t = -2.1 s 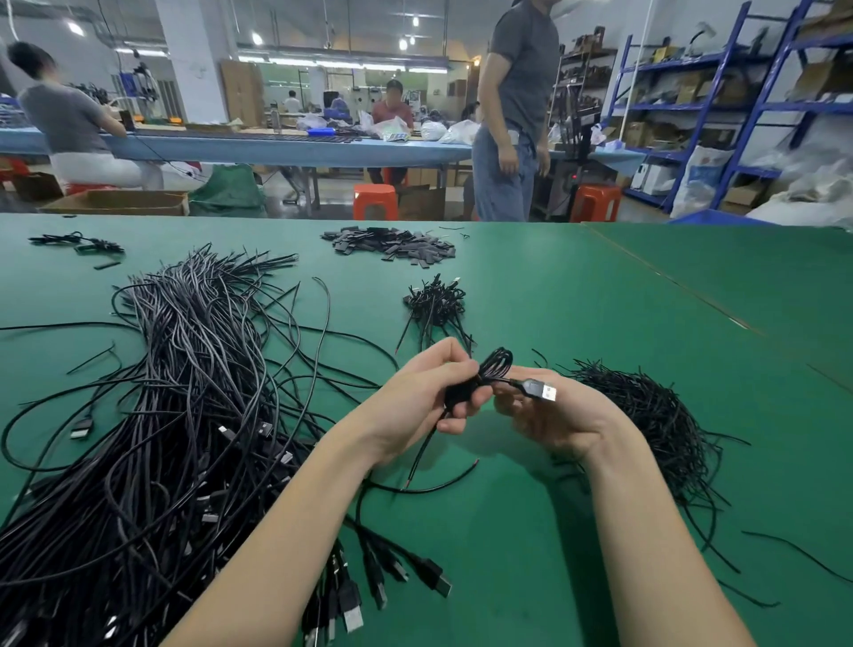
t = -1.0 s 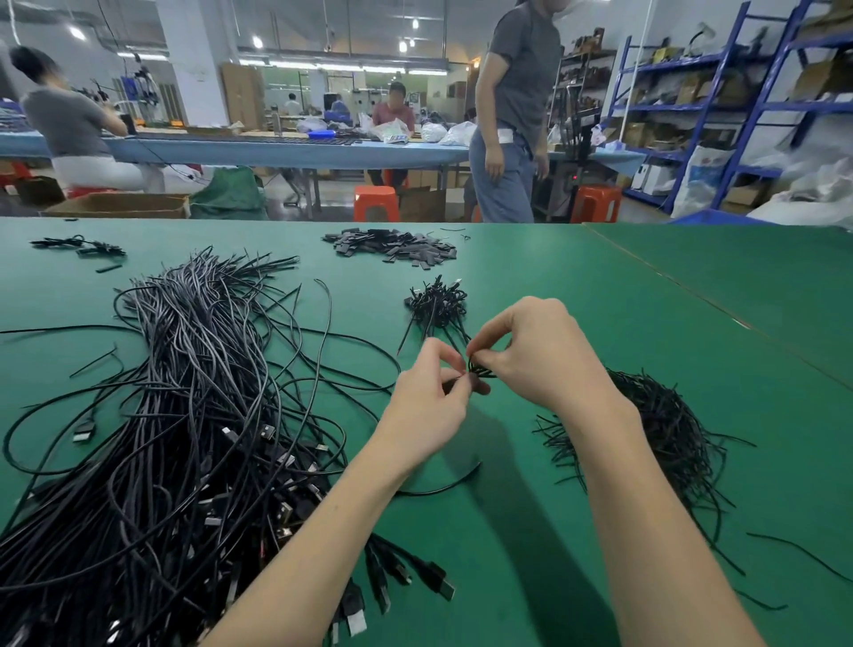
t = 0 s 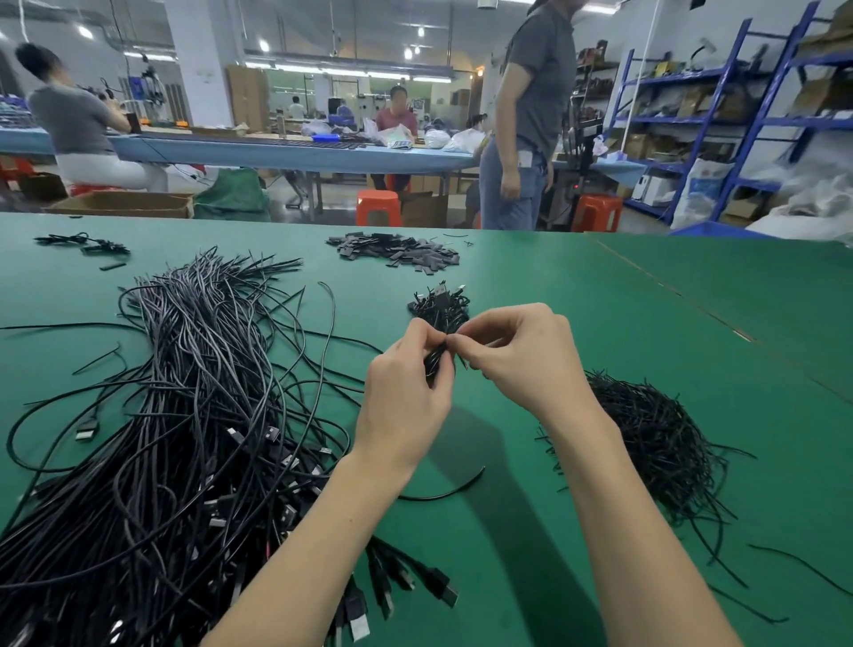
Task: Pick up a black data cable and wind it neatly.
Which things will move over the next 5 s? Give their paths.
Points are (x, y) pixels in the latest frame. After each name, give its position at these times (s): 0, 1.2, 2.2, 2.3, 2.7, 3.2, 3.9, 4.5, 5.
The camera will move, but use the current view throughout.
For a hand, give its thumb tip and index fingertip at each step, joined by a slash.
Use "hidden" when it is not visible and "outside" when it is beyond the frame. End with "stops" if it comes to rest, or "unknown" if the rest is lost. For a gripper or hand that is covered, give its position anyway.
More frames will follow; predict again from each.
black USB data cable: (437, 352) (456, 337) (442, 346) (443, 347) (433, 345) (441, 345) (435, 350) (434, 351) (446, 340)
black twist tie: (446, 341) (469, 346) (452, 353) (454, 354) (440, 346) (450, 344) (445, 346) (450, 348) (456, 336)
left hand: (445, 352)/(441, 351) (456, 349)/(453, 319) (450, 357)/(443, 337) (451, 358)/(446, 337) (442, 349)/(441, 346) (452, 345)/(443, 331) (446, 345)/(441, 334) (444, 351)/(441, 352) (446, 336)/(437, 322)
right hand: (447, 336)/(454, 345) (466, 341)/(461, 348) (448, 356)/(450, 358) (453, 357)/(452, 360) (446, 355)/(442, 341) (446, 345)/(448, 348) (449, 340)/(451, 348) (474, 360)/(455, 331) (456, 333)/(462, 334)

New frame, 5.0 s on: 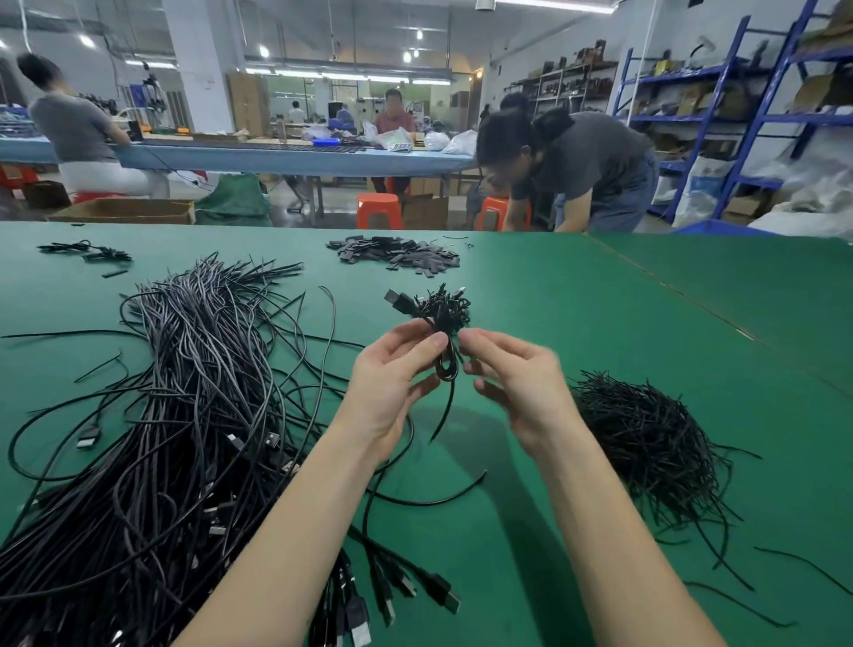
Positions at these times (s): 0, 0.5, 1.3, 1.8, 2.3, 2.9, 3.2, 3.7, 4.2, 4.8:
black USB data cable: (444, 344) (428, 347) (432, 358) (428, 359) (442, 359) (457, 305) (457, 313) stops
black USB data cable: hidden hidden hidden hidden hidden hidden hidden hidden (347, 481) (474, 399)
black twist tie: (454, 340) (447, 345) (451, 358) (447, 354) (442, 347) hidden hidden hidden hidden hidden
left hand: (445, 340)/(436, 326) (433, 342)/(430, 334) (441, 350)/(438, 337) (436, 351)/(428, 345) (436, 354)/(438, 344) (428, 363)/(428, 366) (428, 366)/(429, 372) (410, 359)/(418, 365) (402, 327)/(419, 357) (406, 300)/(400, 331)
right hand: (455, 337)/(460, 338) (463, 357)/(457, 348) (460, 364)/(458, 369) (493, 346)/(471, 359) (445, 351)/(449, 340) (460, 297)/(463, 290) (469, 314)/(475, 295) (426, 411)/(417, 414) (354, 481)/(353, 477) (476, 344)/(461, 344)

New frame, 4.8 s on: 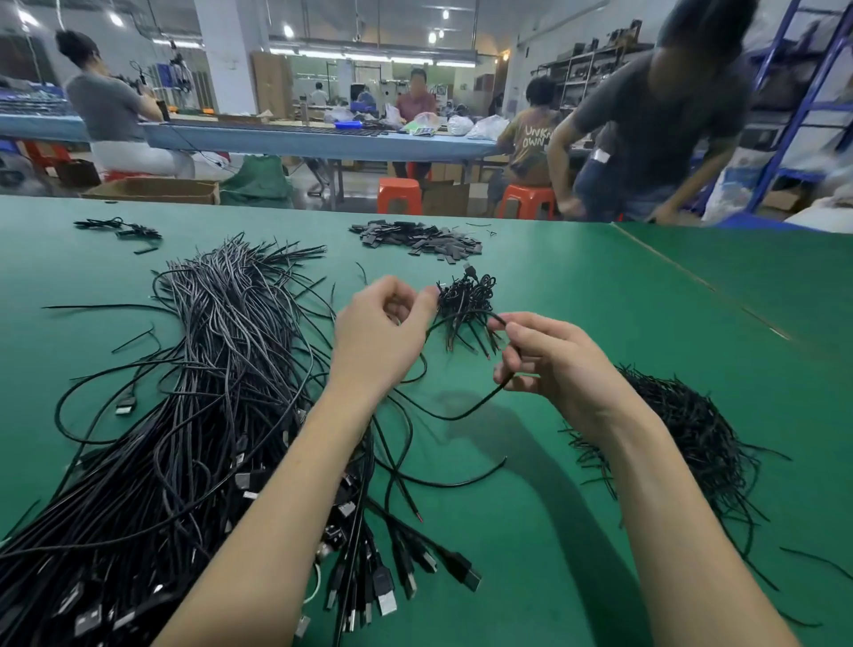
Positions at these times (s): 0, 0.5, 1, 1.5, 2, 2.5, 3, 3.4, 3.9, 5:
black USB data cable: (498, 384) (516, 404) (512, 366) (521, 358) (496, 402) (473, 357) (454, 381) (440, 345) (444, 349) (456, 360)
left hand: (434, 282)/(427, 314) (451, 295)/(475, 304) (397, 272)/(424, 269) (333, 248)/(361, 221) (436, 277)/(466, 292) (442, 301)/(492, 308) (472, 324)/(519, 362) (445, 308)/(479, 335) (422, 293)/(474, 297) (456, 324)/(495, 347)
right hand: (502, 329)/(486, 329) (481, 371)/(476, 374) (505, 384)/(494, 419) (552, 366)/(537, 403) (515, 392)/(537, 424) (479, 355)/(451, 365) (507, 338)/(497, 336) (478, 320)/(461, 324) (482, 421)/(490, 421) (500, 309)/(486, 306)

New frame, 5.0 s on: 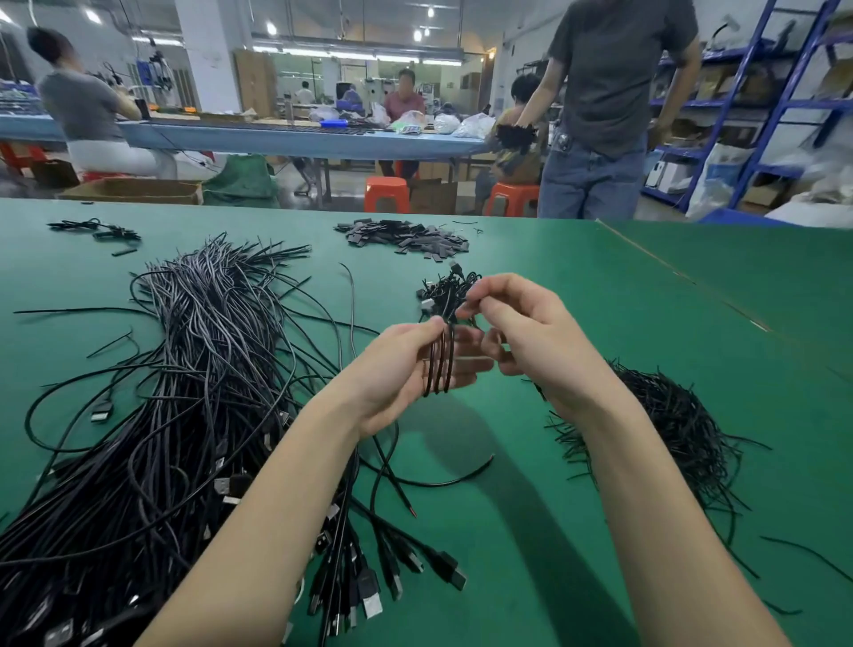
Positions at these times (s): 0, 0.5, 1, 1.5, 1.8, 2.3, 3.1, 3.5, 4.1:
black USB data cable: (441, 356) (430, 345) (454, 354) (461, 332) (465, 340) (488, 352) (442, 354) (442, 352) (459, 345)
black twist tie: hidden hidden hidden hidden hidden hidden (549, 415) (537, 396) (470, 333)
left hand: (441, 320)/(480, 343) (416, 299)/(422, 310) (453, 312)/(448, 338) (451, 323)/(466, 325) (453, 335)/(478, 331) (478, 338)/(478, 347) (436, 339)/(431, 339) (433, 338)/(430, 341) (449, 335)/(447, 341)
right hand: (484, 304)/(470, 301) (459, 383)/(464, 373) (460, 343)/(450, 343) (467, 320)/(464, 314) (473, 327)/(471, 322) (485, 317)/(492, 337) (549, 429)/(564, 411) (538, 372)/(535, 376) (483, 329)/(471, 316)

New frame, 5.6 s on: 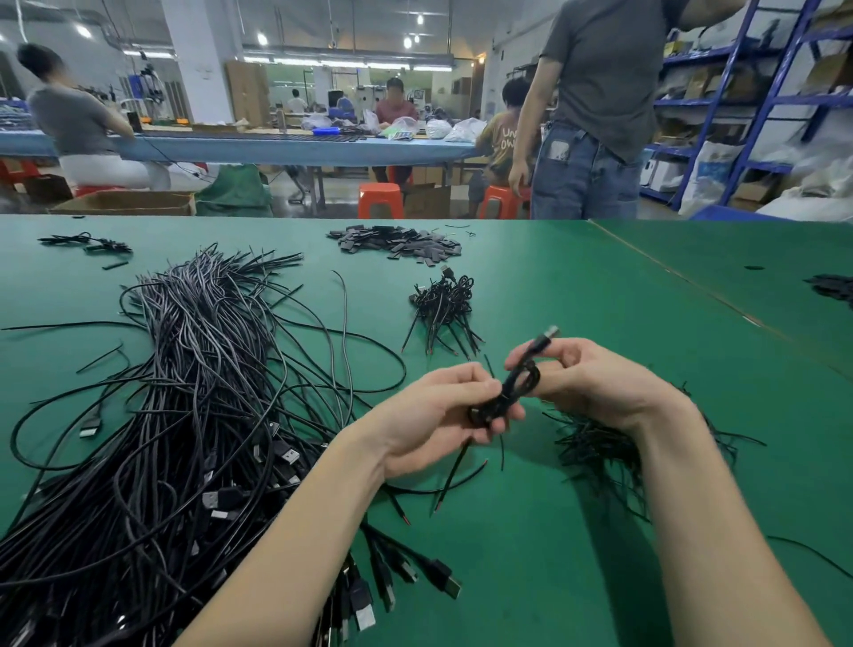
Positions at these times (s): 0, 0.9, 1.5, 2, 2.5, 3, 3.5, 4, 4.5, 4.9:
black USB data cable: (504, 398) (447, 345) (431, 350) (439, 344) (428, 331) (427, 335) (424, 332) (426, 331) (419, 333) (430, 331)
black twist tie: (490, 370) (446, 331) (441, 330) (443, 329) (446, 330) (438, 327) (451, 334) (438, 333) (435, 332) (442, 332)
left hand: (501, 391)/(488, 394) (446, 343)/(445, 341) (445, 347)/(447, 332) (439, 335)/(441, 326) (436, 332)/(429, 312) (434, 332)/(423, 323) (434, 329)/(418, 325) (436, 335)/(421, 328) (429, 329)/(420, 328) (437, 331)/(425, 324)
right hand: (516, 399)/(504, 376) (469, 339)/(451, 331) (447, 329)/(443, 329) (450, 326)/(447, 323) (463, 325)/(461, 309) (443, 328)/(441, 327) (463, 336)/(458, 313) (436, 340)/(446, 344) (435, 337)/(437, 325) (440, 332)/(440, 338)

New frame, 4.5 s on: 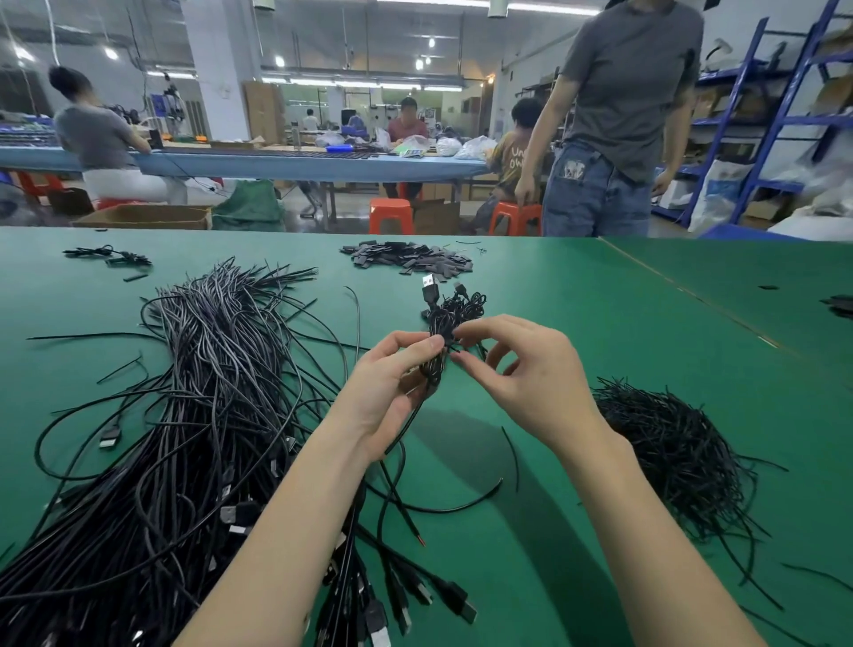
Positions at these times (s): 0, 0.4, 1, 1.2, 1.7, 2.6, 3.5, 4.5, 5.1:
black USB data cable: (435, 350) (446, 347) (442, 347) (442, 347) (430, 349) (429, 362) (433, 362) (465, 299) (454, 314)
black twist tie: (450, 348) (458, 348) (455, 350) (454, 354) (444, 349) (442, 369) (445, 369) hidden hidden
left hand: (444, 345)/(435, 344) (453, 347)/(442, 340) (450, 348)/(435, 350) (447, 349)/(436, 349) (439, 344)/(431, 345) (440, 354)/(431, 355) (442, 360)/(438, 359) (408, 359)/(413, 369) (375, 339)/(383, 359)
right hand: (450, 353)/(452, 342) (456, 349)/(456, 354) (458, 352)/(460, 363) (453, 360)/(450, 363) (447, 353)/(454, 343) (441, 372)/(448, 365) (447, 373)/(449, 371) (464, 287)/(460, 283) (433, 372)/(431, 381)

